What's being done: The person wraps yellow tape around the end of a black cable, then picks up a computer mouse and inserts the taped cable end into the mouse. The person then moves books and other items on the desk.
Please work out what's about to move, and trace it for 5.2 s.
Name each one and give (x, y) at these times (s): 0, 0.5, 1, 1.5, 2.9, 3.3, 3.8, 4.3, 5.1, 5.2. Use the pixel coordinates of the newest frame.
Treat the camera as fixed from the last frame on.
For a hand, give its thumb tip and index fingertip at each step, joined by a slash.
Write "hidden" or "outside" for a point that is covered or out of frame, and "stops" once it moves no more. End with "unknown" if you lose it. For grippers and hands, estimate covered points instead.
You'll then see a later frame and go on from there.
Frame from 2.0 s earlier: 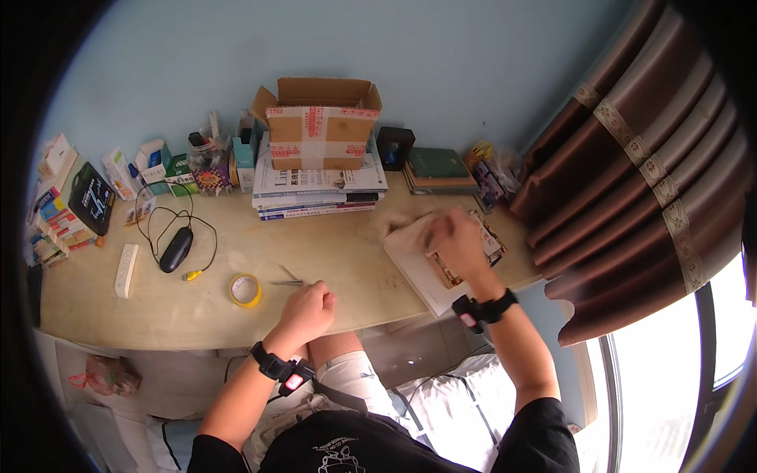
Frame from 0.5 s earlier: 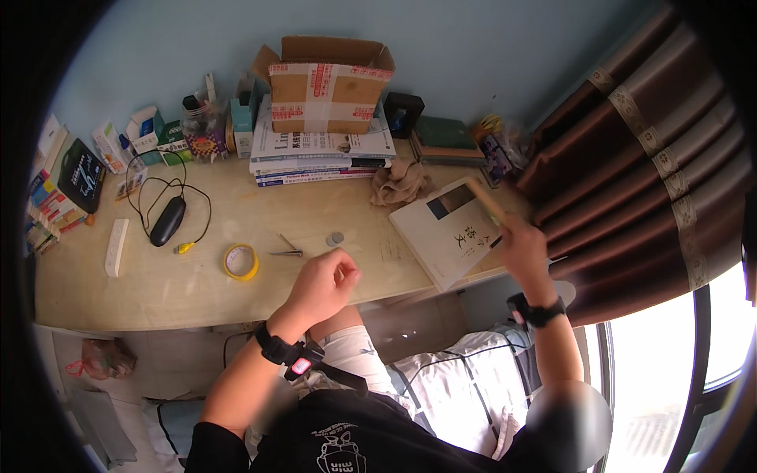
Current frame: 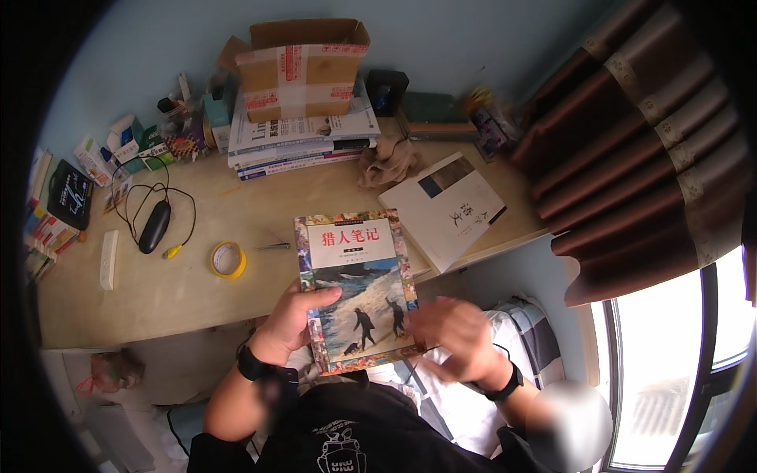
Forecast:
colorful illustrated book with red title: (357, 291) (284, 284) (169, 285) (170, 282) hidden (141, 301) stops
white Chinese textbook: (445, 210) (445, 210) (411, 217) (429, 224) (150, 355) (146, 331) (133, 347) (166, 362) (155, 392) (148, 367)
left hand: (338, 286)/(351, 266) (257, 291)/(263, 264) (152, 295)/(158, 282) (154, 289)/(150, 277) (183, 344)/(176, 312) (178, 344)/(169, 310) (186, 353)/(174, 318) (161, 394)/(165, 357) (158, 408)/(143, 377) (153, 385)/(142, 357)
right hand: (423, 340)/(421, 321) (455, 249)/(436, 274) (457, 238)/(445, 241) (493, 237)/(483, 235) (369, 185)/(366, 166) (323, 105)/(326, 84) (319, 230)/(314, 215) (322, 318)/(309, 299) (256, 343)/(247, 319) (235, 329)/(224, 305)

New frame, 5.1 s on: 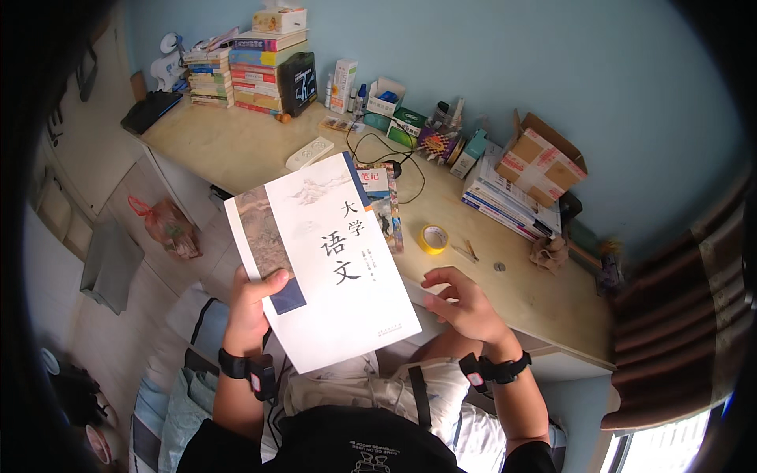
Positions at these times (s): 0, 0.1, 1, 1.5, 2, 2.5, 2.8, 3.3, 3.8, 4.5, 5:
colorful illustrated book with red title: (381, 203) (381, 203) hidden hidden hidden hidden hidden hidden (246, 136) (207, 85) (208, 64)
white Chinese textbook: (322, 260) (338, 222) (355, 158) (363, 50) outside outside (196, 3) (204, 1) (196, 65) (178, 2) (178, 2)
left hand: (285, 275)/(288, 245) (294, 259)/(297, 234) (334, 238)/(325, 240) (332, 172)/(329, 173) (256, 136)/(256, 132) (191, 89)/(203, 97) (198, 108)/(211, 115) (195, 98)/(208, 108) (196, 132)/(205, 143) (204, 70)/(210, 84) (188, 65)/(200, 68)
right hand: (428, 301)/(429, 282) (414, 281)/(416, 261) (367, 272)/(383, 272) (376, 210)/(391, 209) (312, 163)/(307, 166) (223, 102)/(225, 109) (243, 98)/(235, 121) (255, 98)/(234, 112) (241, 141)/(238, 151) (219, 73)/(215, 89) (289, 30)/(325, 9)

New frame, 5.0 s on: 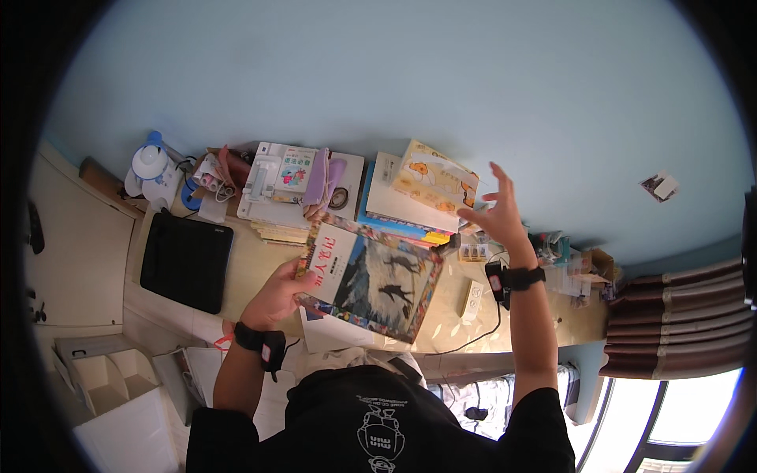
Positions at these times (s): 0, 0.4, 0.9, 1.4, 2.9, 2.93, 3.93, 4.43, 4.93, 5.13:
colorful illustrated book with red title: (371, 279) (377, 232) (408, 199) (390, 197) stops
yellow cartoon tissue pack: (435, 179) (444, 180) (530, 205) (434, 184) stops
purple mesh pouch: (323, 181) (323, 181) (323, 181) (323, 181) (378, 273) (381, 276) (383, 292) stops
small black tape roll: (338, 199) (338, 199) (338, 199) (338, 199) (371, 290) (373, 293) (416, 296) stops
white folding phone stand: (263, 177) (263, 177) (263, 177) (263, 177) (263, 177) (263, 177) (263, 177) (266, 168) (308, 238) (363, 296)
left hand: (314, 271)/(324, 259) (328, 235)/(340, 234) (376, 209)/(376, 208) (377, 226)/(374, 241) (371, 292)/(365, 272) (376, 298)/(369, 279) (305, 235)/(295, 224) (271, 187)/(252, 171) (305, 265)/(295, 231) (359, 312)/(350, 289)
right hand: (461, 211)/(491, 167) (460, 215)/(477, 178) (526, 241)/(549, 212) (454, 214)/(470, 173) (466, 287)/(472, 282) (466, 289)/(472, 285) (397, 331)/(401, 328) (396, 320)/(398, 317) (401, 336)/(404, 334) (398, 343)/(400, 341)

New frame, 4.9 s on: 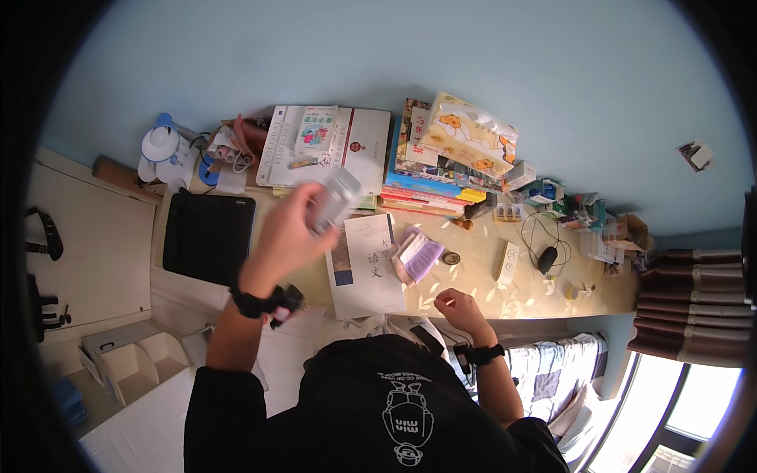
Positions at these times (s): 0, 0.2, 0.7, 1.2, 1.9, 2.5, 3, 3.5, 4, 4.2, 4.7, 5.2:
white Chinese textbook: (364, 266) (364, 266) (364, 266) (364, 266) (364, 266) (364, 266) (364, 266) (364, 266) (364, 266) (366, 265) (368, 268) (308, 252)
white folding phone stand: (335, 200) (395, 260) (427, 250) stops
small box with cartoon cover: (316, 130) (316, 130) (316, 130) (316, 130) (320, 127) (348, 162) (453, 301) (489, 267) (482, 269) stops
small beige tube: (303, 162) (303, 162) (303, 162) (307, 162) hidden hidden (429, 294) (448, 286) stops
left hand: (332, 229)/(319, 194) (392, 276)/(382, 253) (425, 266)/(419, 244) (305, 168)/(298, 153) (314, 135)/(291, 127) (346, 163)/(347, 165) (439, 302)/(429, 304) (438, 291)/(439, 293) (338, 304)/(329, 315) (342, 297)/(337, 310) (354, 266)/(349, 270) (278, 265)/(285, 249)
right hand: (436, 301)/(438, 299) (432, 309)/(435, 307) (449, 322)/(452, 319) (438, 310)/(441, 307) (431, 313)/(433, 313) (428, 315)/(429, 313) (457, 294)/(448, 292) (491, 269)/(486, 268) (477, 285)/(475, 285) (471, 282)/(468, 283) (456, 271)/(455, 273) (445, 267)/(444, 270)

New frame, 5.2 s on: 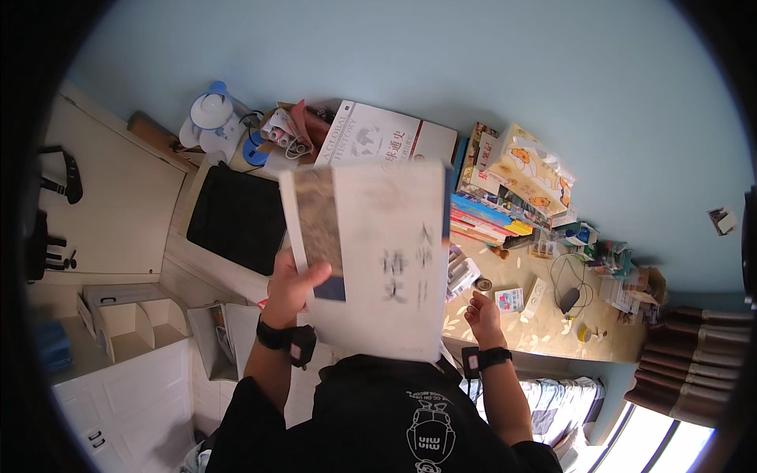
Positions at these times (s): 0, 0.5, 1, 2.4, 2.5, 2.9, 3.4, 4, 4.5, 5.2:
white Chinese textbook: (373, 258) (383, 168) (385, 151) (357, 140) stops
purple mesh pouch: (460, 278) (460, 278) (460, 278) (434, 290) (431, 290) (404, 266) (411, 153) (398, 144) stops
white folding phone stand: (464, 272) (464, 272) (464, 272) (443, 286) (440, 288) (416, 255) (422, 137) (437, 145) stops
left hand: (326, 263)/(334, 247) (375, 203)/(385, 210) (385, 191)/(379, 216) (434, 292)/(426, 284) (432, 291)/(424, 283) (403, 257)/(406, 250) (411, 139)/(405, 135) (442, 219)/(441, 199) (463, 311)/(471, 296) (470, 302)/(470, 291)
right hand: (475, 291)/(474, 294) (486, 285)/(487, 290) (485, 289)/(485, 291) (490, 296)/(491, 299) (487, 293)/(488, 297) (483, 296)/(483, 299) (481, 292)/(482, 297) (492, 303)/(507, 308) (503, 314)/(516, 305) (495, 317)/(502, 304)

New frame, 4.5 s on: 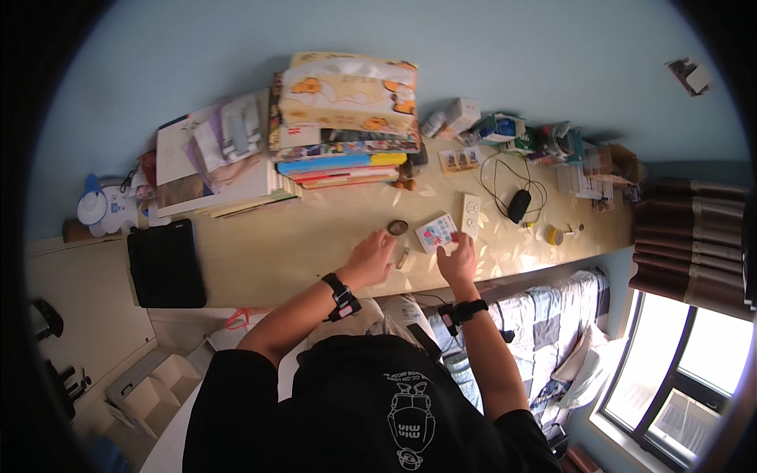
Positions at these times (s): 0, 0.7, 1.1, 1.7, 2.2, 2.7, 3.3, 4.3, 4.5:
small black tape roll: (397, 227) (396, 231) (401, 245) (376, 237) (262, 247) (188, 157) (176, 164) stops
small box with cartoon cover: (436, 233) (431, 242) (442, 259) (437, 254) (324, 245) (306, 249) (209, 145) (201, 152) (201, 152)
small beige tube: (403, 258) (403, 252) (377, 256) (326, 264) (273, 272) hidden hidden hidden hidden
left hand: (391, 262)/(391, 244) (398, 248)/(393, 236) (401, 262)/(395, 247) (380, 249)/(372, 240) (272, 258)/(268, 248) (195, 159)/(184, 158) (238, 270)/(231, 273) (362, 284)/(353, 284) (387, 277)/(375, 277)
right hand: (440, 248)/(453, 232) (436, 252)/(439, 235) (447, 268)/(452, 258) (437, 258)/(446, 252) (331, 249)/(341, 244) (303, 249)/(315, 252) (210, 167)/(221, 160) (417, 299)/(420, 283) (434, 300)/(438, 284)

